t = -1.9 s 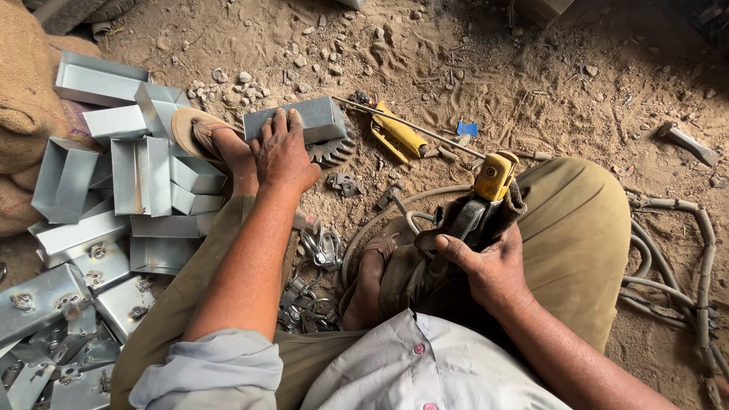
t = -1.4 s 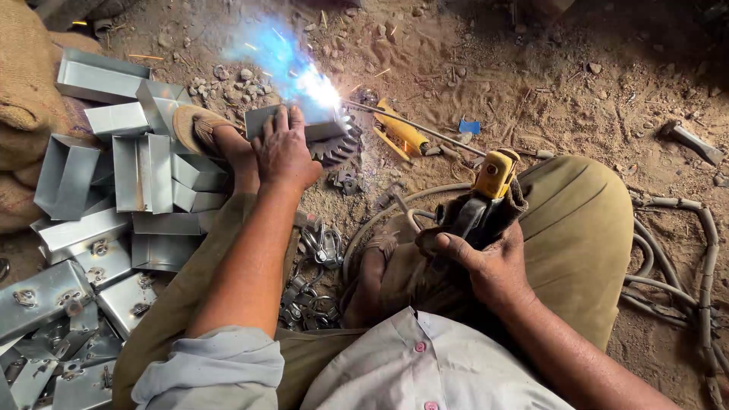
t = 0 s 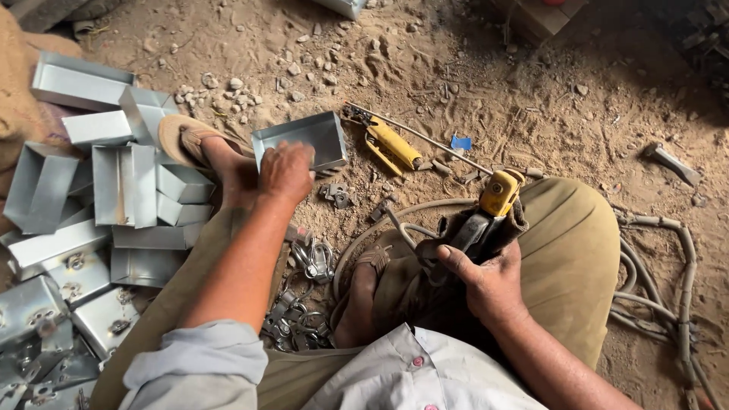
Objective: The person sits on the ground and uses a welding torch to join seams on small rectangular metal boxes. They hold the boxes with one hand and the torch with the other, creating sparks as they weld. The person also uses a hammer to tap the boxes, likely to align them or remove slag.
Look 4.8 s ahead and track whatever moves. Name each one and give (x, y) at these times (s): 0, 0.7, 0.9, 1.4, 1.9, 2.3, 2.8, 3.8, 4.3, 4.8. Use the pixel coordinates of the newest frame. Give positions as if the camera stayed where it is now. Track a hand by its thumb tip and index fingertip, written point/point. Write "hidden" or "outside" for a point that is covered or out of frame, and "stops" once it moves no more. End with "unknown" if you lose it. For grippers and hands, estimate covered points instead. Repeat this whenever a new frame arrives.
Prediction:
yellow and black welding electrode holder with rod: (492, 207) (494, 212) (500, 228) (500, 240) (487, 236) (483, 231) (483, 229) (493, 228) (508, 223) (512, 222)
left hand: (301, 168)/(307, 165) (320, 166)/(286, 117) (324, 171)/(289, 125) (321, 180)/(293, 134) (321, 182)/(293, 134) (321, 182)/(294, 136) (319, 181)/(294, 138) (321, 178)/(292, 134) (290, 148)/(300, 155) (301, 137)/(308, 128)
right hand: (445, 251)/(468, 222) (446, 259)/(467, 226) (452, 276)/(473, 240) (448, 291)/(474, 251) (443, 292)/(464, 252) (439, 286)/(463, 242) (440, 284)/(462, 239) (443, 281)/(470, 241) (454, 274)/(480, 242) (458, 271)/(482, 242)

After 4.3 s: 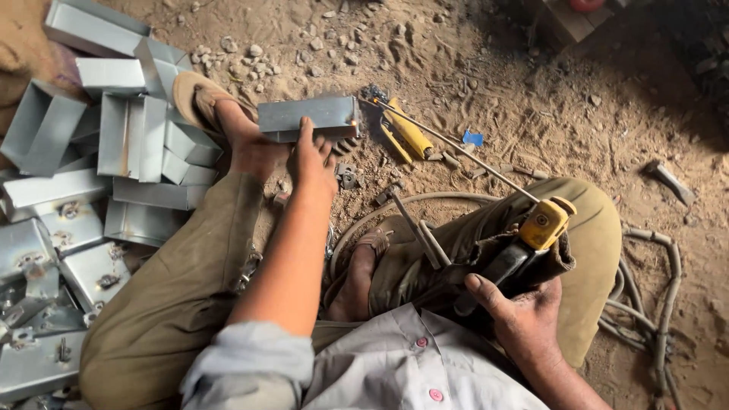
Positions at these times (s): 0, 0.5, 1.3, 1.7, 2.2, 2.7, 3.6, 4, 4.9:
rectangular sheet-metal box: (308, 118) (323, 113) (320, 120) (318, 119) (315, 118) (315, 119) (319, 115) stops
yellow and black welding electrode holder with rod: (535, 236) (542, 235) (521, 232) (521, 230) (517, 227) (527, 230) (519, 229) (517, 227) (547, 232)
left hand: (305, 121)/(312, 130) (318, 112)/(326, 104) (351, 145)/(331, 108) (352, 146)/(327, 108) (350, 148)/(328, 106) (348, 147)/(330, 109) (344, 147)/(329, 101) (344, 145)/(333, 103) (322, 141)/(326, 104)
right hand: (473, 280)/(501, 250) (479, 278)/(505, 251) (466, 277)/(489, 244) (467, 278)/(492, 240) (463, 276)/(485, 243) (468, 276)/(487, 243) (468, 275)/(498, 235) (462, 273)/(486, 240) (483, 267)/(512, 240)

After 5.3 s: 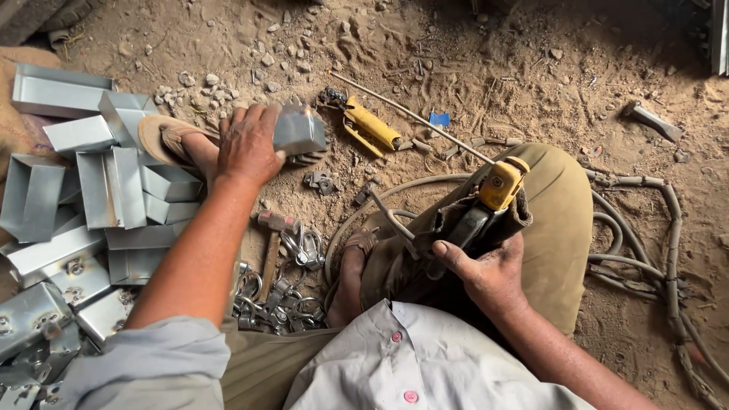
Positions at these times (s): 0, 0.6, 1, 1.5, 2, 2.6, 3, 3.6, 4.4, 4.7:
rectangular sheet-metal box: (279, 132) (283, 118) (252, 132) (257, 123) (258, 114) (256, 120) stops
yellow and black welding electrode holder with rod: (493, 196) (505, 201) (495, 205) (498, 206) (483, 211) (461, 211) (458, 211) stops
left hand: (282, 156)/(276, 113) (297, 141)/(263, 121) (298, 147)/(285, 152) (292, 153)/(259, 79) (299, 154)/(265, 104) (297, 169)/(269, 116) (296, 168)/(269, 117) (292, 168)/(269, 118) (286, 163)/(268, 116) (286, 164)/(268, 117)
right hand: (440, 246)/(465, 212) (449, 247)/(473, 217) (439, 252)/(464, 221) (439, 252)/(462, 221) (431, 257)/(452, 222) (419, 266)/(439, 226) (417, 265)/(437, 224) (413, 264)/(432, 220) (417, 263)/(441, 217) (413, 264)/(435, 217)

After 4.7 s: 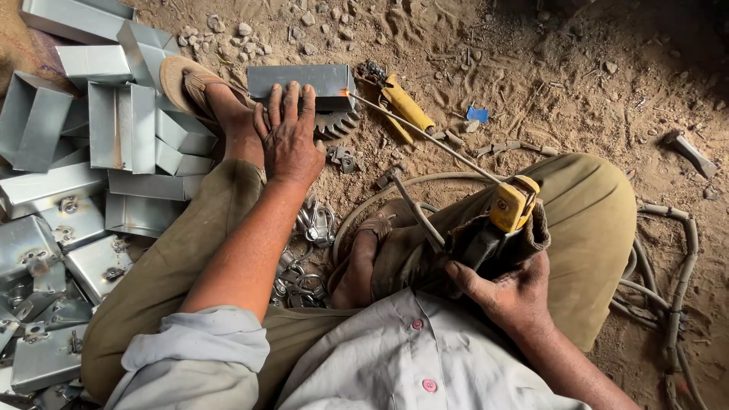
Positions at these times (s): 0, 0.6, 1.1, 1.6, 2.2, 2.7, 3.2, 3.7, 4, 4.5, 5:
rectangular sheet-metal box: (301, 89) (298, 90) (300, 90) (302, 95) (307, 98) (359, 130) outside outside stops
rectangular sheet-metal box: (122, 128) (122, 128) (122, 128) (122, 128) (122, 128) (122, 128) (122, 128) (122, 128) (113, 137) (129, 127) (107, 163)
yellow and black welding electrode holder with rod: (507, 218) (503, 213) (525, 213) (539, 205) (545, 210) (583, 212) (598, 191) (546, 189) (535, 183) (716, 81) outside
left hand: (316, 140)/(307, 87) (309, 138)/(306, 89) (314, 140)/(306, 88) (306, 127)/(307, 90) (305, 114)/(312, 91) (342, 123)/(336, 120) outside (199, 112)/(178, 102) (163, 144)/(139, 129) (152, 136)/(128, 130) (85, 153)/(99, 140)
right hand: (453, 266)/(483, 222) (455, 265)/(487, 224) (465, 260)/(491, 226) (476, 247)/(508, 216) (486, 244)/(514, 216) (519, 240)/(541, 213) (537, 222)/(555, 194) (505, 213)/(517, 179) (505, 207)/(514, 184) (693, 96)/(671, 90) (727, 129)/(711, 136)

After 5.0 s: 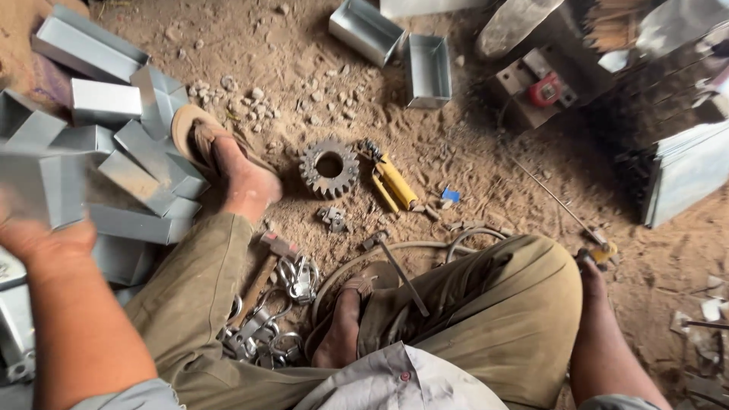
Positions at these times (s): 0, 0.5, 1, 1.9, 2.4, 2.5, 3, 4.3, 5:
rectangular sheet-metal box: (40, 191) (300, 167) (314, 173) (300, 165) (304, 162) (303, 165) (308, 164) (292, 151) (289, 155)
yellow and black welding electrode holder with rod: (599, 253) (581, 250) (560, 247) stops
small metal-handled hammer: (399, 268) (399, 268) (388, 262) (405, 192) (357, 155) (364, 161) (433, 177) (326, 99) (390, 144)
left hand: (9, 176)/(26, 165) (294, 164)/(281, 153) (316, 178)/(276, 158) (303, 194)/(307, 171) (344, 194)/(309, 122) (346, 193)/(310, 123) (346, 141)/(309, 123) (301, 151)/(298, 111) (310, 142)/(292, 114)
right hand: (583, 237)/(574, 241) (561, 208)/(578, 196) (395, 287)/(400, 276) (429, 227)/(425, 214) (405, 173)/(405, 172) (410, 180)/(410, 179) (445, 222)/(441, 223) (396, 150)/(404, 159) (409, 200)/(405, 196)

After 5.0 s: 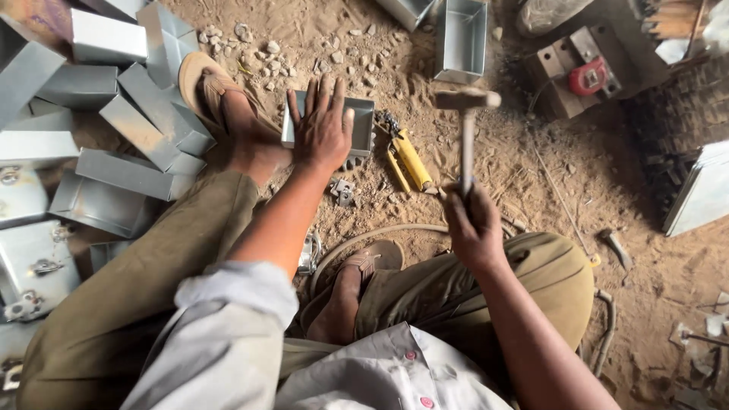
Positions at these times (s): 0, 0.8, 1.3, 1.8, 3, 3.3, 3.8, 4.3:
rectangular sheet-metal box: (328, 123) (397, 207) (375, 193) (366, 181) (367, 125) (374, 121) (371, 131) (382, 157)
small metal-handled hammer: (467, 142) (474, 167) (485, 162) (439, 137) (458, 160) (387, 109) (465, 155) (477, 167)
left hand: (351, 112)/(336, 78) (392, 225)/(353, 208) (380, 199)/(368, 180) (353, 168)/(357, 179) (365, 153)/(353, 134) (369, 156)/(356, 137) (367, 158)/(352, 138) (375, 177)/(359, 156)
right hand: (450, 196)/(446, 191) (459, 189)/(448, 190) (464, 186)/(464, 190) (442, 200)/(434, 200) (429, 207)/(423, 196) (402, 178)/(405, 181) (443, 215)/(437, 217) (456, 218)/(451, 216)

